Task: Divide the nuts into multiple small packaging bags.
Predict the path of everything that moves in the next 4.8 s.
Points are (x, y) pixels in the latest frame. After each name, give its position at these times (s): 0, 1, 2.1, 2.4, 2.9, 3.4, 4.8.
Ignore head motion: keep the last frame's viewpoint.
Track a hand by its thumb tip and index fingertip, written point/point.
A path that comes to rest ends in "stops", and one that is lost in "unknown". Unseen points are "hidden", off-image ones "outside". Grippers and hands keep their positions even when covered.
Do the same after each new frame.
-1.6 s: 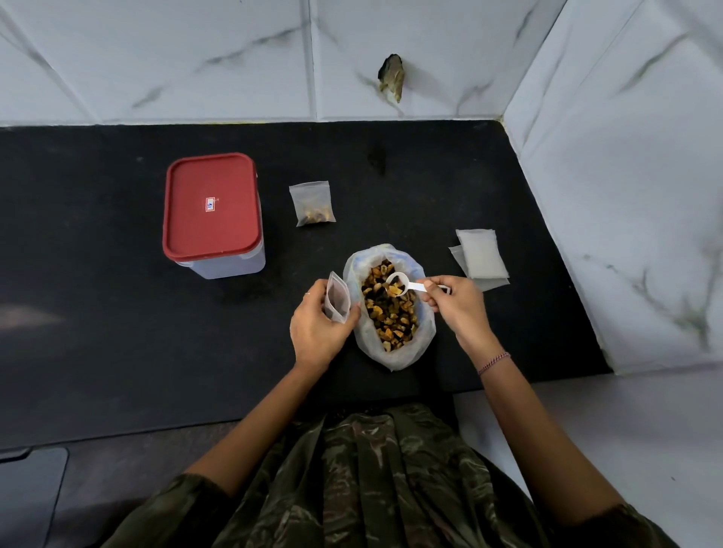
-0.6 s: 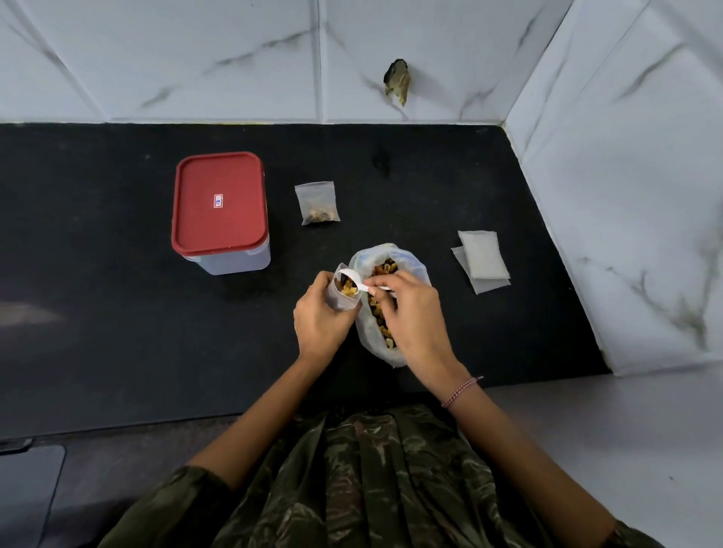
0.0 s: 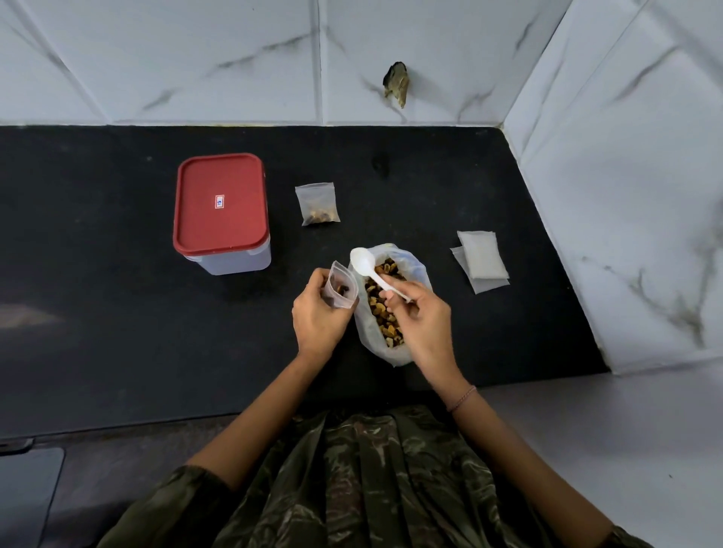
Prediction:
white plastic measuring spoon: (375, 275) (393, 296) (399, 300) (399, 305) (396, 300) (390, 304) (399, 301)
small clear zip bag: (340, 287) (346, 309) (355, 315) (359, 316) (350, 309) stops
left hand: (359, 288)/(344, 285) (363, 315)/(355, 306) (377, 321)/(361, 312) (379, 322)/(362, 317) (375, 313)/(357, 310) (366, 312)/(352, 301) (371, 316)/(358, 300)
right hand: (389, 290)/(383, 274) (402, 295)/(393, 286) (406, 285)/(402, 291) (410, 290)/(402, 296) (406, 299)/(395, 281) (411, 311)/(396, 296) (406, 302)/(398, 295)

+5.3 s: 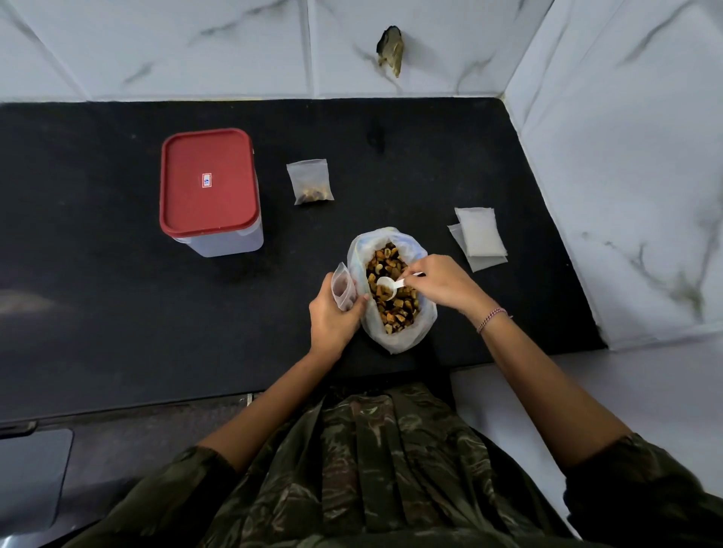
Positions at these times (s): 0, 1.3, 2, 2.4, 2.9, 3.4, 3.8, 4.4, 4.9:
white plastic measuring spoon: (396, 284) (372, 266) (347, 280) (360, 268) (348, 284) (330, 306) stops
small clear zip bag: (343, 288) (335, 277) (329, 272) (327, 270) (309, 280) (285, 284) (286, 278) (306, 252) (316, 232)
left hand: (368, 294)/(351, 276) (358, 276)/(339, 260) (353, 277)/(329, 262) (351, 269)/(324, 256) (324, 284)/(312, 266) (296, 277)/(302, 262) (286, 261)/(305, 237) (295, 228)/(299, 232) (301, 209)/(304, 215)
right hand: (404, 276)/(397, 278) (387, 269)/(375, 262) (370, 291)/(355, 270) (372, 284)/(363, 271) (349, 302)/(346, 293) (341, 313)/(340, 316) (306, 269)/(317, 253) (320, 242)/(316, 256) (324, 207)/(321, 212)

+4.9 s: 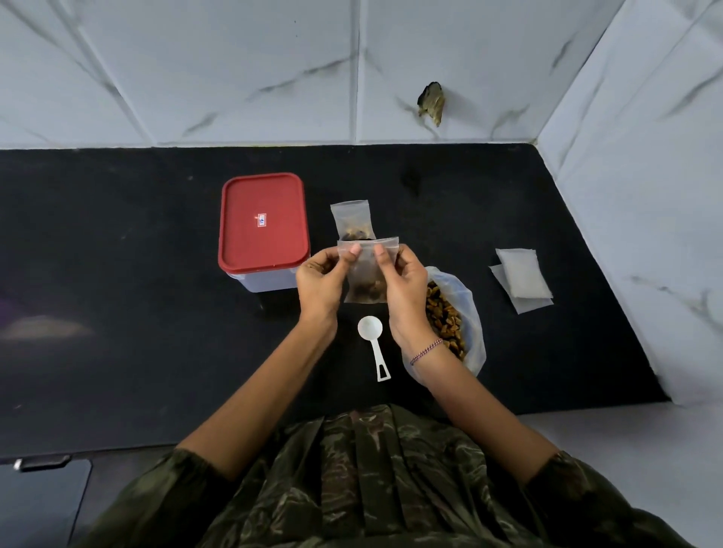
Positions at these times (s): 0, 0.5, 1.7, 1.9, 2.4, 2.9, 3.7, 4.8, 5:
small clear zip bag: (368, 271) (362, 244) (356, 227) (355, 228) (355, 224) (349, 229) (351, 226) stops
left hand: (356, 248)/(357, 255) (337, 226)/(349, 235) (340, 230)/(332, 219) (337, 231)/(328, 218) (343, 231)/(334, 207) (356, 240)/(352, 212) (388, 230)/(378, 201) (520, 292)/(515, 285) (513, 288)/(510, 285)
right hand: (377, 247)/(373, 252) (383, 227)/(371, 234) (362, 214)/(367, 214) (360, 216)/(372, 214) (375, 216)/(370, 207) (369, 238)/(361, 212) (397, 234)/(385, 202) (540, 282)/(547, 285) (538, 281)/(545, 277)

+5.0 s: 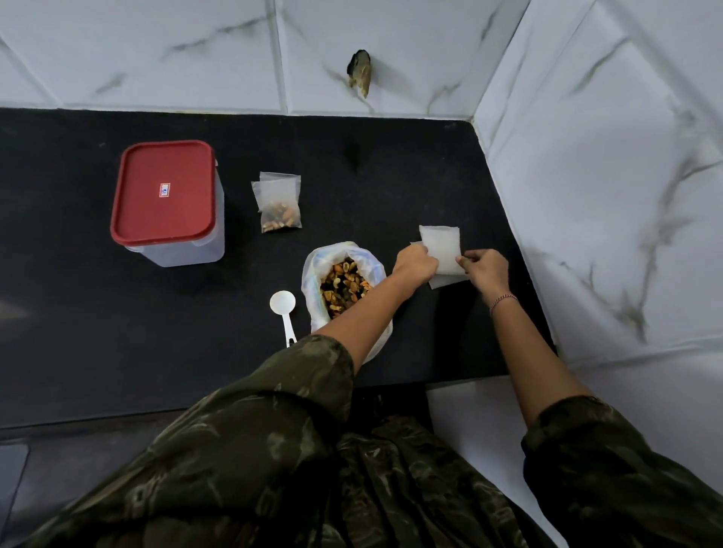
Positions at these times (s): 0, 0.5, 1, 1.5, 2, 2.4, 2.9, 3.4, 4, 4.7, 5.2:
small clear zip bag: (443, 250) (444, 251) (450, 245) (406, 225) (320, 223) (300, 231) (299, 232) (308, 214) (293, 230) (281, 250) (268, 245)
left hand: (428, 264)/(429, 262) (439, 257)/(428, 251) (437, 249)/(439, 256) (388, 230)/(384, 227) (310, 214)/(311, 222) (292, 226)/(290, 223) (278, 224)/(279, 217) (292, 244)/(286, 190) (309, 243)/(292, 209) (296, 255)/(280, 230) (291, 260)/(269, 220)
right hand: (455, 257)/(464, 254) (455, 255)/(462, 260) (461, 245)/(462, 245) (406, 216)/(406, 219) (322, 231)/(330, 234) (304, 228)/(320, 214) (315, 232)/(314, 223) (321, 219)/(312, 210) (295, 230)/(294, 208) (299, 265)/(280, 254) (265, 260)/(259, 258)

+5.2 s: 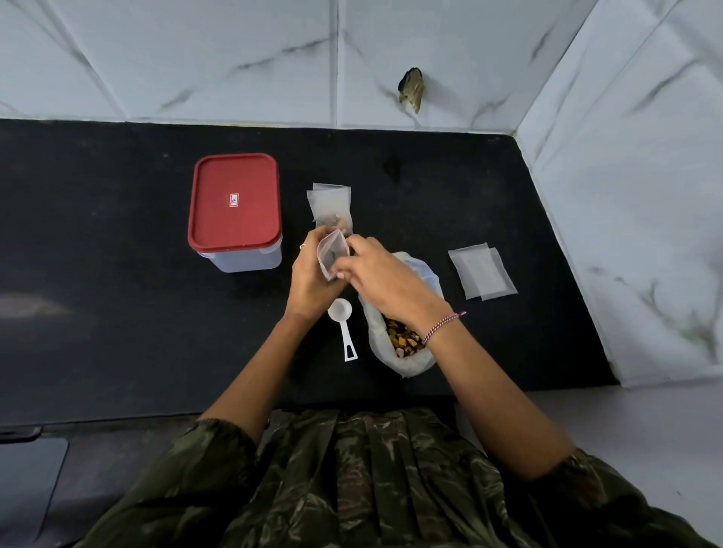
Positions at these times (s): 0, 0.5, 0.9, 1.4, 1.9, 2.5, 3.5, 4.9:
white plastic measuring spoon: (343, 327) (343, 327) (343, 327) (343, 327) (341, 326) (403, 293) (411, 279) (430, 290)
small clear zip bag: (332, 254) (345, 260) (335, 263) (322, 266) (316, 288) (325, 300) (358, 317) (376, 307)
left hand: (354, 269)/(335, 231) (356, 271)/(342, 241) (353, 271)/(342, 246) (345, 270)/(324, 249) (341, 289)/(318, 276) (348, 301)/(332, 288) (378, 323)/(364, 309) (399, 318)/(378, 303)
right hand: (338, 270)/(328, 267) (354, 271)/(336, 255) (343, 267)/(327, 247) (369, 257)/(344, 242) (340, 323)/(345, 303) (404, 300)/(404, 277) (422, 292)/(412, 273) (436, 288)/(430, 282)

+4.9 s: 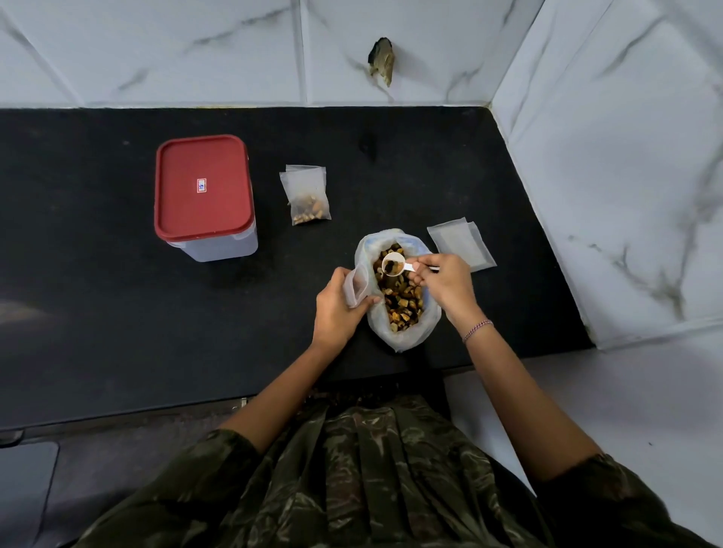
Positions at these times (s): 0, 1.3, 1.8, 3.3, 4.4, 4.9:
white plastic measuring spoon: (408, 267) (355, 253) (351, 264) (401, 269) (413, 268) (404, 256)
small clear zip bag: (356, 287) (338, 267) (340, 265) (359, 295) (353, 293) (339, 276)
left hand: (380, 297)/(358, 283) (364, 274)/(328, 256) (368, 268)/(346, 248) (373, 302)/(355, 291) (371, 300)/(352, 287) (366, 280)/(340, 266)
right hand: (415, 264)/(409, 259) (368, 252)/(360, 242) (364, 270)/(352, 249) (404, 259)/(405, 258) (423, 266)/(423, 264) (417, 256)/(415, 252)

